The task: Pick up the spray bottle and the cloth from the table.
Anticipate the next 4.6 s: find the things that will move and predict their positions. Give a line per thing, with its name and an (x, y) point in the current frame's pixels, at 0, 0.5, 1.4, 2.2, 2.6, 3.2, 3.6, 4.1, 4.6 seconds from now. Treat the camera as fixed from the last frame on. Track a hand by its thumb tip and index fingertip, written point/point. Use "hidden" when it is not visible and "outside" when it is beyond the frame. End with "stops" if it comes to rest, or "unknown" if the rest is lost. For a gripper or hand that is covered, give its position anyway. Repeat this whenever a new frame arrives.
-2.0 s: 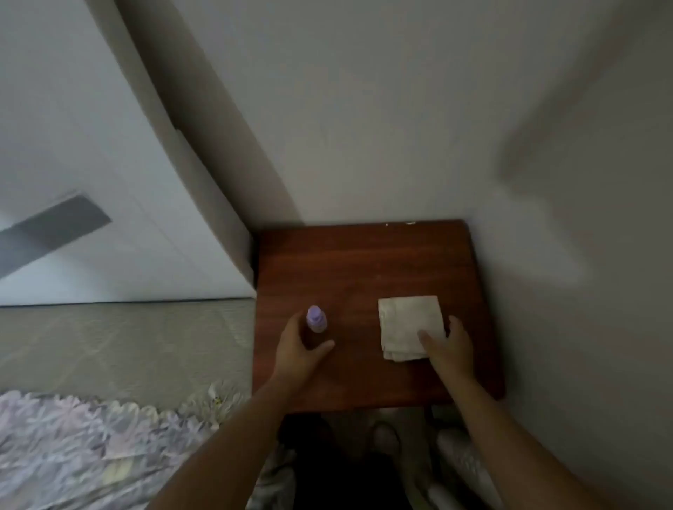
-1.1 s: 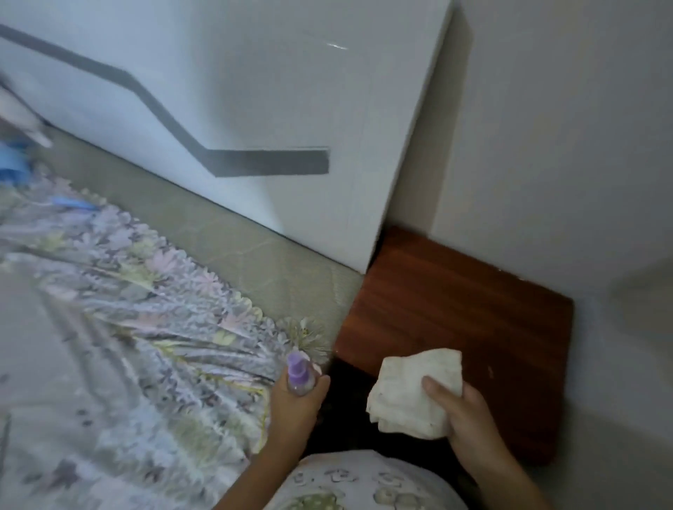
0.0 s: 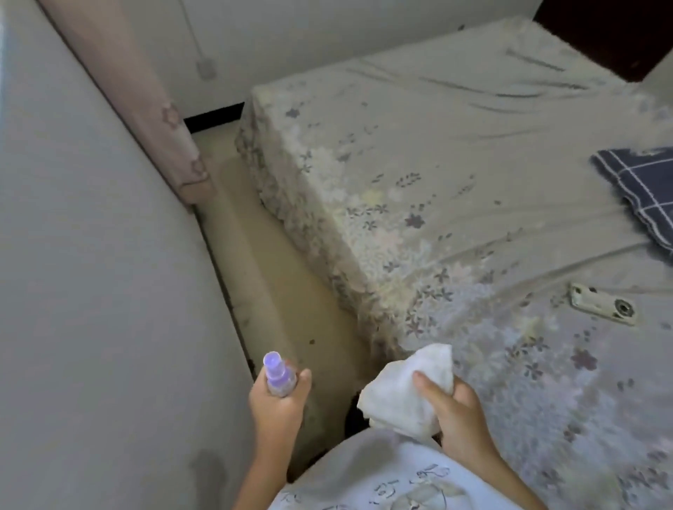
small clear spray bottle with purple nozzle: (279, 376) (191, 179) (171, 13) outside outside outside outside outside outside
folded white cloth: (406, 391) (291, 169) (230, 10) outside outside outside outside outside outside
small clear bottle cap: (272, 362) (185, 169) (168, 6) outside outside outside outside outside outside
left hand: (302, 371)/(294, 380) (211, 182)/(198, 179) (185, 21)/(179, 16) outside outside outside outside outside outside
right hand: (408, 375)/(405, 382) (294, 159)/(289, 161) outside/(231, 2) outside outside outside outside outside outside

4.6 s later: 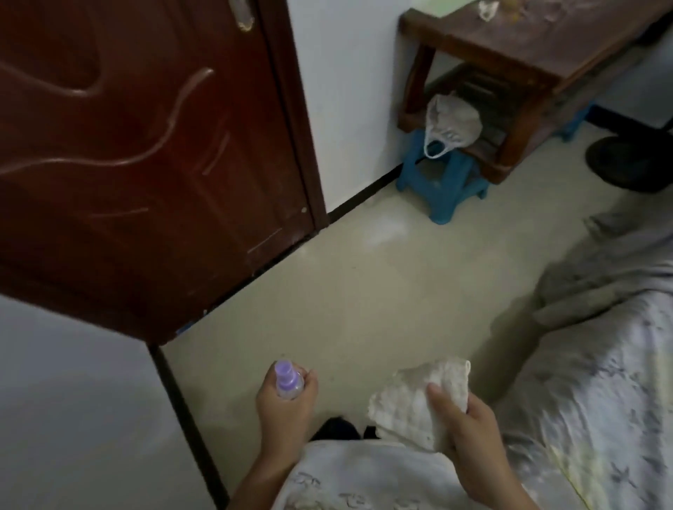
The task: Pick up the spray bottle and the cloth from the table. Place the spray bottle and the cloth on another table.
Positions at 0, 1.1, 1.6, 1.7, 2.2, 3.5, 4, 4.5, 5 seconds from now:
small clear spray bottle with purple nozzle: (288, 381) (566, 73) (633, 40) (650, 32) outside outside outside outside outside
folded white cloth: (419, 405) (635, 81) outside outside outside outside stops
small clear bottle cap: (284, 369) (569, 68) (631, 35) (648, 28) outside outside outside outside outside
left hand: (309, 375)/(306, 383) (574, 83)/(579, 68) (641, 49)/(649, 35) (661, 37)/(663, 28) (661, 5)/outside outside outside outside outside
right hand: (424, 388)/(413, 395) (643, 77)/(635, 81) outside outside outside outside outside outside outside

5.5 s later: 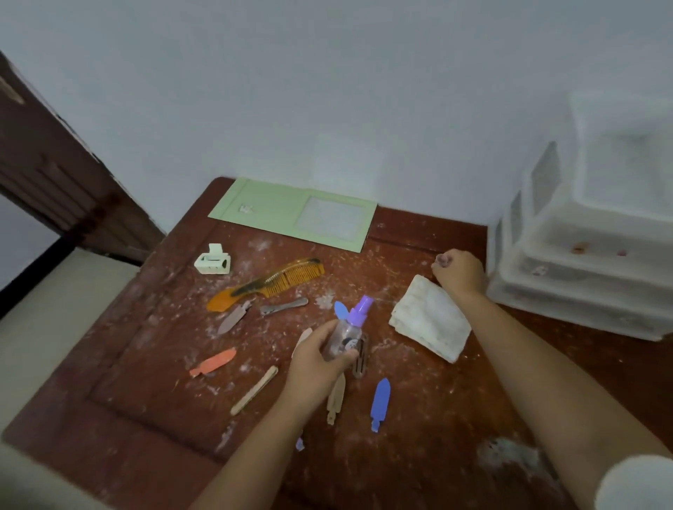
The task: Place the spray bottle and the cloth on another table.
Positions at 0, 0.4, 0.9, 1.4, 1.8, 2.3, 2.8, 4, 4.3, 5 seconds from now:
small clear spray bottle with purple nozzle: (348, 331) (364, 335) (459, 462) (494, 490) (471, 508) (443, 496) (448, 478) (407, 474) (412, 449) (358, 463)
left hand: (356, 347)/(355, 316) (368, 347)/(363, 315) outside/(437, 456) outside/(444, 474) outside/(418, 481) (379, 489)/outside outside/(420, 483) (268, 436)/(282, 446) (268, 433)/(272, 451) (243, 398)/(246, 370)
right hand: (438, 261)/(439, 262) (437, 281)/(429, 275) (499, 422)/(502, 440) (534, 483)/(570, 504) outside (500, 504)/(486, 467) (471, 437)/(502, 429) (422, 421)/(399, 449) (386, 442)/(427, 404) (339, 462)/(359, 413)

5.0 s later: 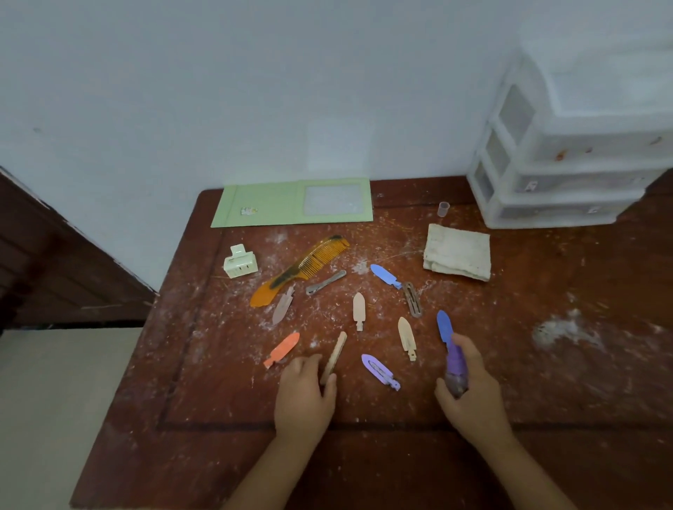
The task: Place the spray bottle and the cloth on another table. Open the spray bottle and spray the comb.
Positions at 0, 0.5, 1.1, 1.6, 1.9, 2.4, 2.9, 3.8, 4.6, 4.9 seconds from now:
small clear spray bottle with purple nozzle: (456, 372) (439, 351) (426, 324) (447, 316) (466, 292) (467, 328) (469, 372) (457, 364) (462, 315) (467, 283)
amber plastic comb: (301, 269) (301, 269) (329, 263) (398, 310) (410, 310) (415, 301) (416, 315) (408, 322) (414, 306) (416, 306)
left hand: (330, 364)/(319, 342) (277, 285)/(269, 278) (314, 302)/(320, 288) (381, 360)/(390, 335) (393, 365)/(401, 340) (400, 355)/(409, 330) (402, 364)/(414, 341) (385, 355)/(403, 341) (412, 358)/(395, 320) (411, 359)/(393, 319)
right hand: (438, 381)/(443, 332) (421, 362)/(421, 313) (405, 335)/(401, 291) (431, 331)/(420, 279) (446, 307)/(442, 262) (444, 330)/(428, 291) (453, 380)/(450, 346) (432, 372)/(429, 328) (445, 321)/(436, 274) (453, 293)/(445, 247)

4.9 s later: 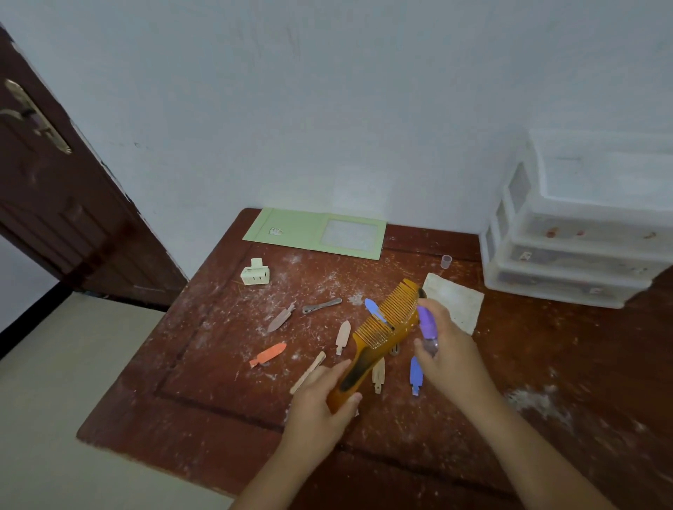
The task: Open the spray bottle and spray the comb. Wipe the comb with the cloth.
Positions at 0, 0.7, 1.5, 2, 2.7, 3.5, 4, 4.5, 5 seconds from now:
small clear spray bottle with purple nozzle: (428, 330) (397, 386) (451, 355) (392, 282) (387, 278) stops
folded white cloth: (454, 302) (454, 302) (454, 302) (454, 302) (454, 302) (440, 317) (458, 299) (431, 344) (445, 332)
amber plastic comb: (376, 340) (371, 328) (351, 342) (314, 322) (368, 330) (405, 348) (412, 334) (421, 324) (413, 327)
left hand: (359, 384)/(353, 346) (353, 373)/(359, 358) (337, 386)/(341, 370) (316, 362)/(316, 349) (352, 372)/(346, 367) (396, 361)/(408, 355) (387, 363)/(408, 351) (393, 361)/(417, 357) (382, 359)/(403, 359)
right hand: (412, 336)/(413, 294) (376, 387)/(370, 344) (436, 343)/(440, 348) (384, 273)/(388, 271) (443, 312)/(465, 302) (410, 343)/(402, 316) (457, 310)/(443, 292) (427, 353)/(415, 336) (445, 323)/(448, 309)

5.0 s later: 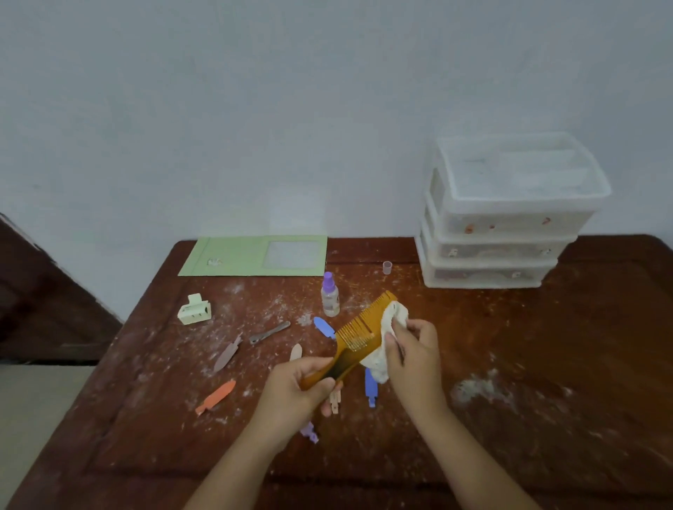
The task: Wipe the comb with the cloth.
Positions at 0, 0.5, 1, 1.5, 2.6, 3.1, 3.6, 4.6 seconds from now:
folded white cloth: (386, 340) (368, 350) (387, 408) (407, 379) (395, 317) (349, 320) (335, 316) (410, 328)
amber plastic comb: (352, 342) (353, 365) (366, 406) (360, 385) (342, 320) (346, 331) (357, 300) (344, 325)
left hand: (327, 380)/(346, 377) (342, 391)/(359, 386) (350, 428)/(368, 437) (336, 423)/(355, 412) (324, 353)/(342, 335) (333, 361)/(354, 349) (326, 340)/(345, 338) (322, 362)/(350, 345)
right hand: (385, 331)/(387, 316) (368, 330)/(361, 324) (363, 335)/(375, 363) (398, 347)/(386, 344) (401, 277)/(398, 275) (350, 309)/(328, 306) (345, 329)/(322, 322) (402, 309)/(383, 302)

